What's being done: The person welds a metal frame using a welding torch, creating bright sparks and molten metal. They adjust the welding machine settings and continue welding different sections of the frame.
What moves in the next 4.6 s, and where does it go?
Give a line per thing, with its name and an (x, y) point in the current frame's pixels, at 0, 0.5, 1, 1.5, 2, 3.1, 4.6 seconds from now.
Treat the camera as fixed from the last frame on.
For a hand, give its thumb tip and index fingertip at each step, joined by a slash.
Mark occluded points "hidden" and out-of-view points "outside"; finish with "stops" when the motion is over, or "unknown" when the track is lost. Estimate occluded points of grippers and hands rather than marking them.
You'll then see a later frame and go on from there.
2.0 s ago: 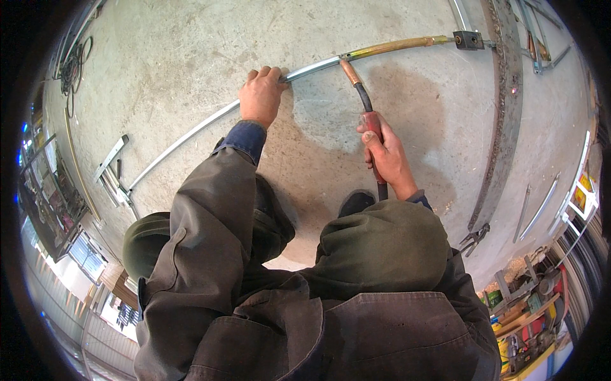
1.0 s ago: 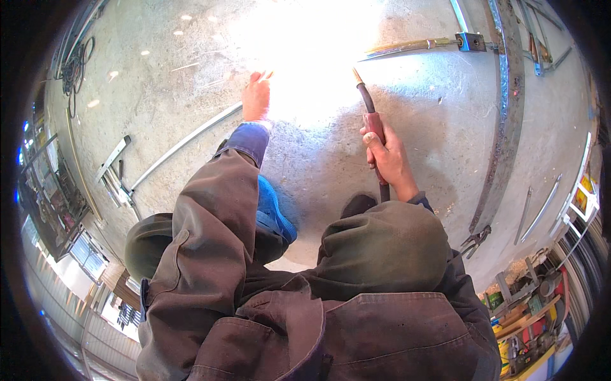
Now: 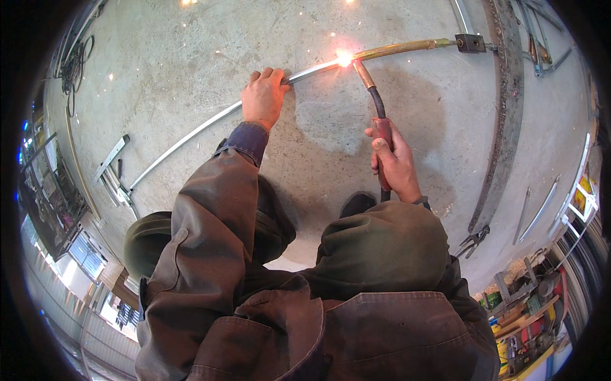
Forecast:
welding torch with red handle: (382, 125) (376, 123) (373, 122) (376, 121) (375, 121) (396, 126) (399, 131)
left hand: (288, 87)/(281, 79) (287, 87)/(282, 78) (284, 81)/(286, 71) (287, 81)/(280, 75) (276, 83)/(278, 71) (289, 86)/(280, 79) (285, 91)/(281, 82)
right hand: (376, 136)/(374, 123) (369, 136)/(366, 128) (370, 135)/(370, 125) (369, 133)/(367, 124) (366, 135)/(366, 121) (392, 137)/(387, 126) (393, 142)/(388, 129)

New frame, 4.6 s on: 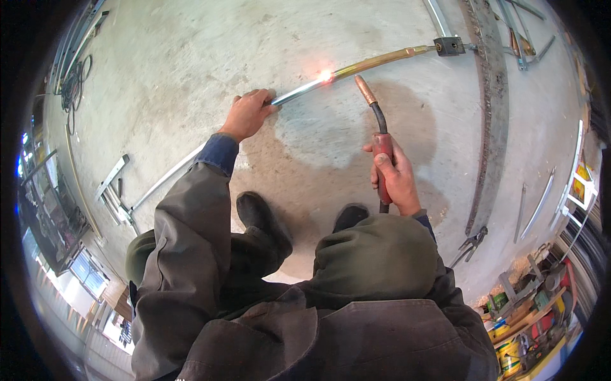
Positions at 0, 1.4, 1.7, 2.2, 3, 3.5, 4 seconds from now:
welding torch with red handle: (383, 140) (365, 141) (359, 139) (360, 140) (372, 139) (369, 138) (368, 141)
right hand: (377, 151)/(373, 139) (358, 157)/(357, 142) (352, 156)/(352, 141) (354, 154)/(354, 143) (365, 150)/(363, 140) (362, 152)/(359, 143) (362, 155)/(358, 145)

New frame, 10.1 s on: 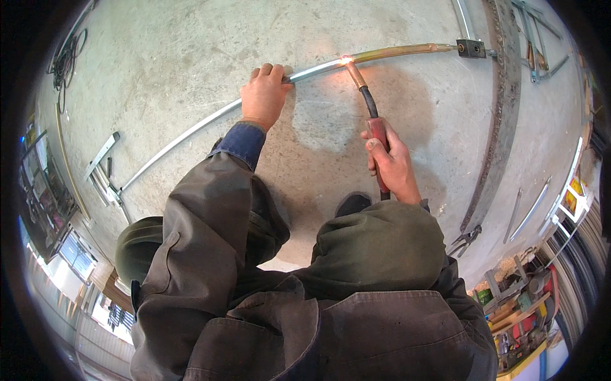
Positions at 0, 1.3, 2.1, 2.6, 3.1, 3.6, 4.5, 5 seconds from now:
welding torch with red handle: (376, 125) (377, 124) (388, 128) (386, 132) (383, 130) (381, 130) (376, 127) (375, 126)
right hand: (369, 141)/(367, 128) (371, 136)/(370, 119) (384, 140)/(379, 126) (381, 144)/(375, 134) (378, 141)/(372, 133) (377, 142)/(370, 132) (370, 142)/(366, 129) (369, 140)/(366, 128)

